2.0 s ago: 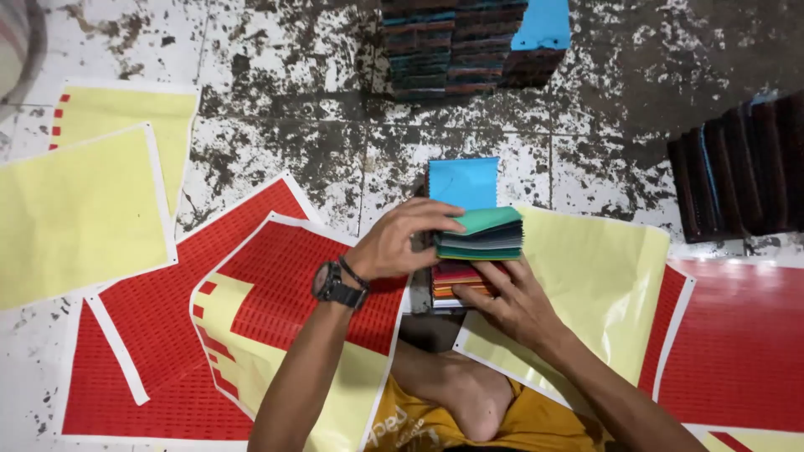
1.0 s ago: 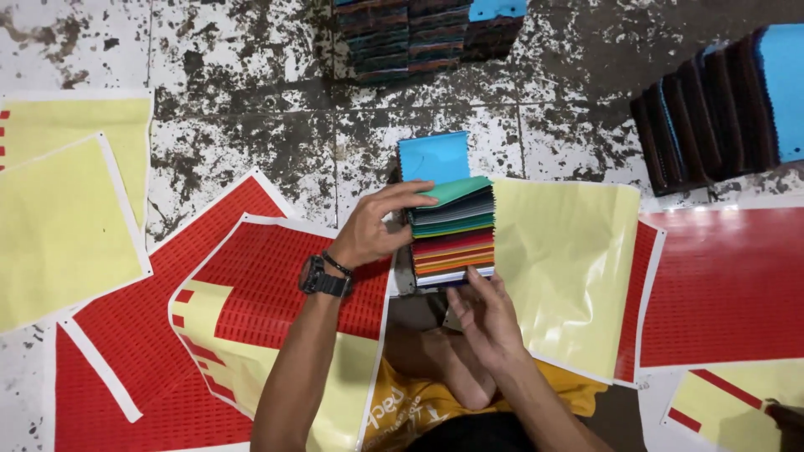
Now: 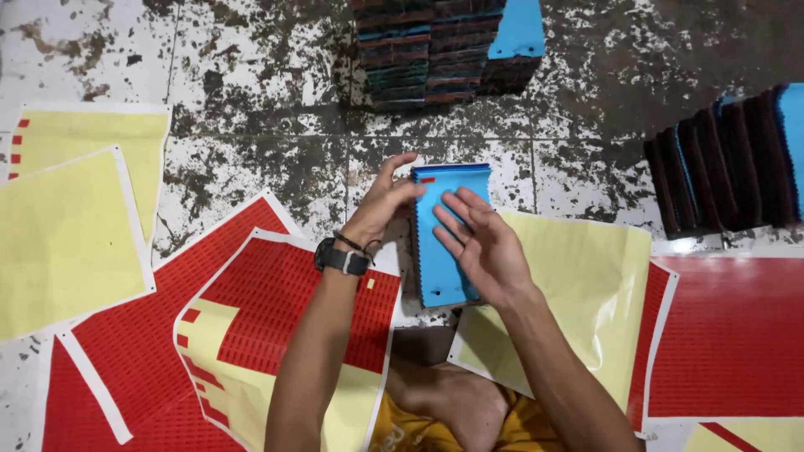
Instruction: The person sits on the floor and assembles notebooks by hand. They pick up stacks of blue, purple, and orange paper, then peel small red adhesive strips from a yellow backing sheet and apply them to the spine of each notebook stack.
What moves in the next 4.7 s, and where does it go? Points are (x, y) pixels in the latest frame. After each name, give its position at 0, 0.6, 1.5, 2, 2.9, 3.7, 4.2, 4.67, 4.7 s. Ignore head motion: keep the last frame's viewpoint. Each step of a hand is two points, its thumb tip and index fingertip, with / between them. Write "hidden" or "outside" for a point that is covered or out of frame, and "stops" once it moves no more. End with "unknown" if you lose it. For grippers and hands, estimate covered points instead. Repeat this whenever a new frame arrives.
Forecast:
blue-covered fabric swatch book: (451, 235) (456, 244) (471, 247) (573, 88) (525, 6) outside (526, 6) stops
blue-covered fabric swatch book: (450, 199) (450, 199) (450, 199) (450, 199) (450, 199) (450, 199) (450, 199) (455, 222) (455, 224)
left hand: (420, 188)/(411, 157) (435, 196)/(416, 152) (459, 283)/(431, 204) (555, 142)/(518, 125) (534, 22)/(492, 74) (527, 24)/(491, 74) (478, 97)/(466, 93) (441, 220)/(416, 197) (441, 222)/(414, 200)
right hand: (472, 215)/(458, 192) (465, 214)/(463, 186) (494, 218)/(491, 190) (639, 4)/(604, 10) outside outside (551, 59)/(557, 54) (473, 238)/(490, 207) (471, 239)/(491, 208)

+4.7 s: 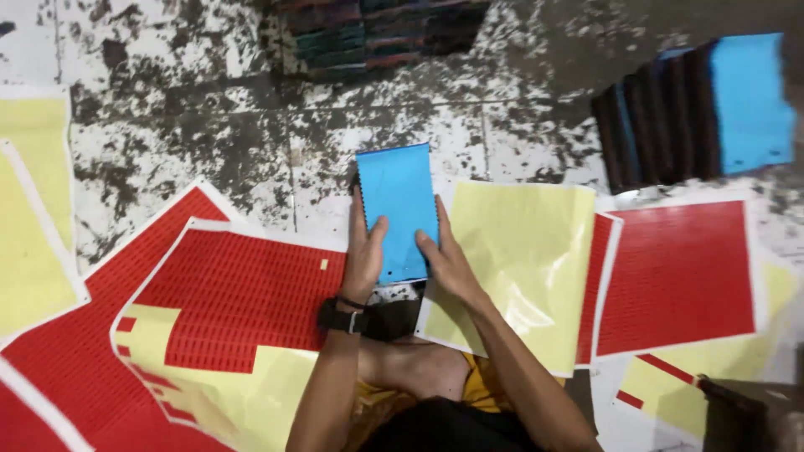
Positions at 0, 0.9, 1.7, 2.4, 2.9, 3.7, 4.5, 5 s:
yellow backing sheet with a band of red stickers: (523, 270) (523, 270) (517, 268) (509, 267) (518, 271) (535, 271) (545, 273) (557, 271)
small red sticker: hidden hidden hidden hidden (573, 379) (571, 375) (570, 373) (580, 348)
left hand: (383, 212)/(355, 189) (391, 210)/(391, 165) (584, 351)/(603, 342) (554, 366)/(572, 328) (561, 374)/(567, 368) (583, 368)/(571, 370) (578, 381)/(584, 348) (579, 380)/(575, 330)
right hand: (415, 228)/(435, 191) (419, 239)/(429, 198) (624, 309)/(619, 283) (569, 376)/(582, 371) (568, 379)/(578, 382) (574, 384)/(576, 374) (577, 381)/(570, 378) (570, 379)/(575, 375)

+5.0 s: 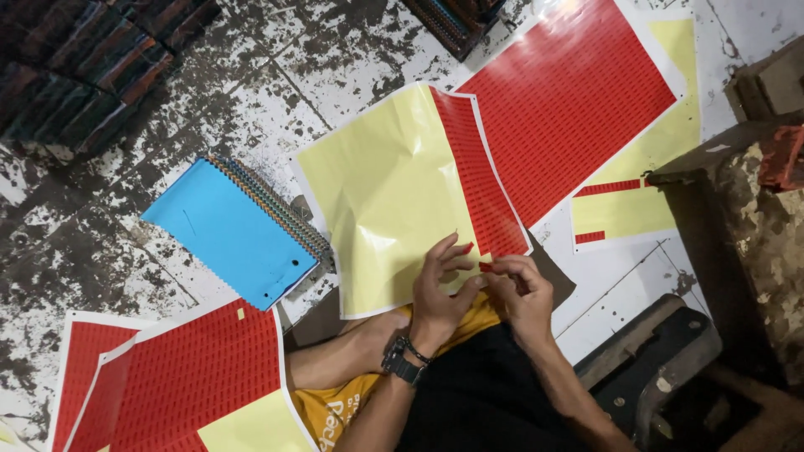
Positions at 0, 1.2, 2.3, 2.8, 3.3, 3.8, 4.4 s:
small red sticker: (467, 249) (436, 219) (443, 222) (434, 221) (419, 213) (406, 220) (404, 215)
small red sticker: (485, 266) (457, 239) (451, 235) (455, 245) (449, 233) (435, 235) (439, 231)
small red sticker: hidden (480, 267) (453, 257) (457, 263) (456, 251) (440, 251) (445, 245)
small red sticker: hidden hidden hidden (435, 228) (427, 220) (415, 225) (417, 221)
left hand: (480, 279)/(455, 234) (475, 275)/(429, 222) (454, 257)/(439, 224) (445, 259)/(428, 227) (409, 240)/(416, 216) (391, 242)/(401, 223) (381, 241)/(399, 219)
right hand: (487, 275)/(492, 267) (481, 274)/(483, 264) (484, 249)/(497, 241) (484, 247)/(496, 240) (485, 261)/(491, 255) (494, 238)/(509, 230) (460, 270)/(466, 261)

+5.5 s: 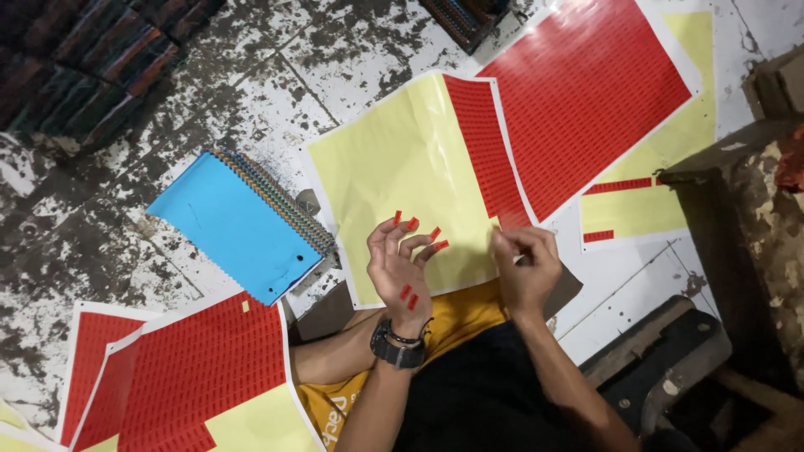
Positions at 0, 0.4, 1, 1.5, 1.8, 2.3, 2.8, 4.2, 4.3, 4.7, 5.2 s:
blue-covered fabric swatch book: (236, 226) (236, 226) (236, 226) (236, 226) (236, 226) (236, 226) (236, 226) (253, 231) stops
small red sticker: (397, 217) (349, 210) (324, 220) (317, 227) (317, 227) (309, 228) (255, 244) hidden hidden hidden (124, 240)
small red sticker: (435, 234) (397, 220) (373, 226) (362, 232) (362, 233) (356, 233) (303, 242) hidden hidden hidden hidden
small red sticker: (441, 246) (406, 232) (381, 237) (369, 244) (368, 243) (364, 244) (311, 255) hidden hidden hidden hidden
small red sticker: (413, 223) (369, 215) (343, 223) (336, 229) (334, 230) (326, 231) (272, 246) hidden hidden hidden hidden
small red sticker: (406, 291) (370, 293) (351, 301) (358, 304) (356, 304) (343, 308) (294, 331) hidden hidden hidden hidden
small red sticker: (412, 301) (379, 302) (362, 309) (368, 312) (367, 312) (354, 314) (307, 337) hidden hidden hidden hidden
small red sticker: hidden (387, 312) (374, 314) hidden hidden hidden (324, 341) (166, 207) (160, 208) stops
left hand: (373, 246)/(392, 222) (326, 249)/(345, 218) (302, 263)/(320, 230) (302, 270)/(313, 235) (301, 271)/(312, 235) (290, 270)/(305, 237) (231, 294)/(251, 254) (164, 251)/(162, 233) (161, 244)/(160, 227) (164, 243)/(163, 219) (155, 266)/(108, 237)
right hand: (494, 234)/(504, 232) (392, 318)/(397, 306) (370, 332)/(380, 290) (375, 331)/(377, 312) (378, 324)/(375, 312) (378, 340)/(378, 337) (337, 336)/(335, 299) (176, 203)/(178, 203) (179, 204)/(181, 202) (198, 188)/(168, 180) (174, 202)/(184, 198)

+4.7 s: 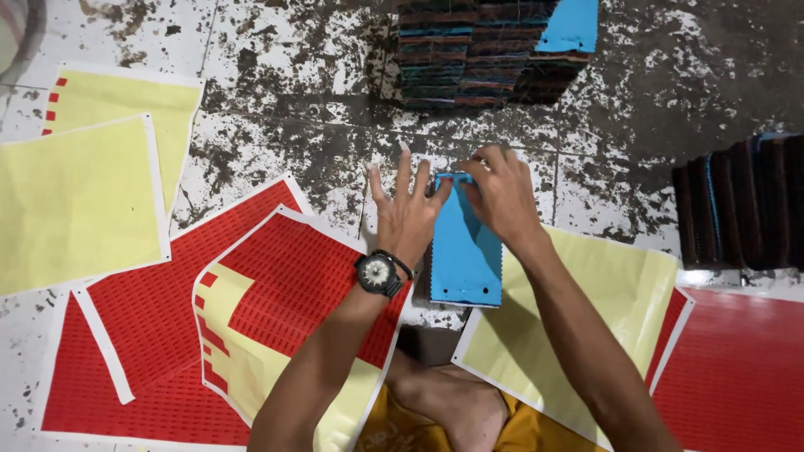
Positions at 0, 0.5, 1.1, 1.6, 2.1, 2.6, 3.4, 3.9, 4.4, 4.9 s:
small red sticker: hidden (414, 179) (444, 191) (449, 183) (447, 183) hidden hidden hidden hidden hidden
left hand: (425, 200)/(442, 188) (406, 207)/(412, 169) (426, 210)/(438, 172) (412, 197)/(441, 187) (414, 195)/(442, 176) (407, 196)/(424, 163) (421, 198)/(440, 168) (411, 198)/(430, 190) (420, 191)/(440, 186) (399, 186)/(410, 165)
right hand: (470, 188)/(463, 168) (464, 185)/(468, 188) (458, 196)/(456, 195) (457, 184)/(454, 183) (462, 179)/(468, 187) (463, 201)/(473, 213) (457, 199)/(453, 198) (460, 194)/(460, 198) (459, 195)/(456, 191) (463, 189)/(470, 199)

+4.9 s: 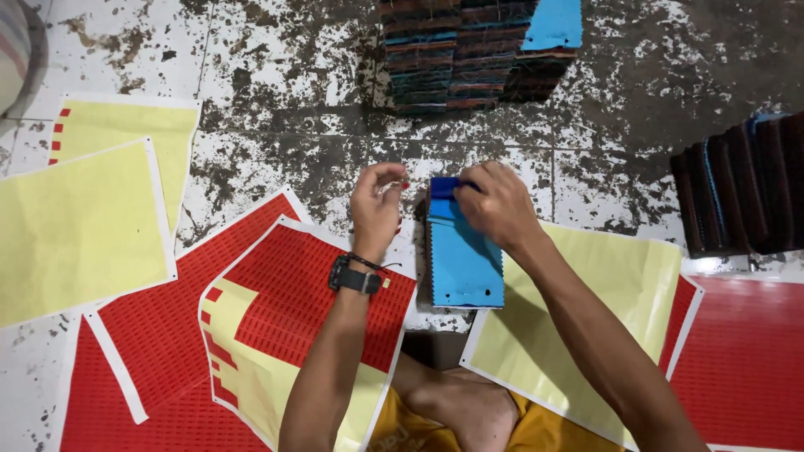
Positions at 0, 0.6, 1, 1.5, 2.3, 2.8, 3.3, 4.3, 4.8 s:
small red sticker: (404, 185) (439, 197) (442, 186) hidden hidden hidden hidden hidden hidden
small red sticker: hidden hidden hidden hidden (433, 222) (446, 188) (447, 185) hidden hidden
small red sticker: hidden hidden hidden hidden hidden hidden hidden (437, 216) (442, 186)
left hand: (393, 192)/(402, 171) (419, 194)/(433, 172) (414, 199)/(434, 190) (418, 204)/(439, 188) (440, 171)/(456, 165) (415, 194)/(427, 189) (418, 194)/(442, 187) (422, 164)/(432, 157) (410, 194)/(431, 189)
right hand: (457, 191)/(465, 200) (449, 195)/(448, 197) (451, 189)/(449, 188) (456, 184)/(458, 181) (442, 219)/(437, 219) (456, 187)/(453, 190) (454, 192)/(457, 178) (445, 214)/(441, 216) (452, 188)/(451, 188)

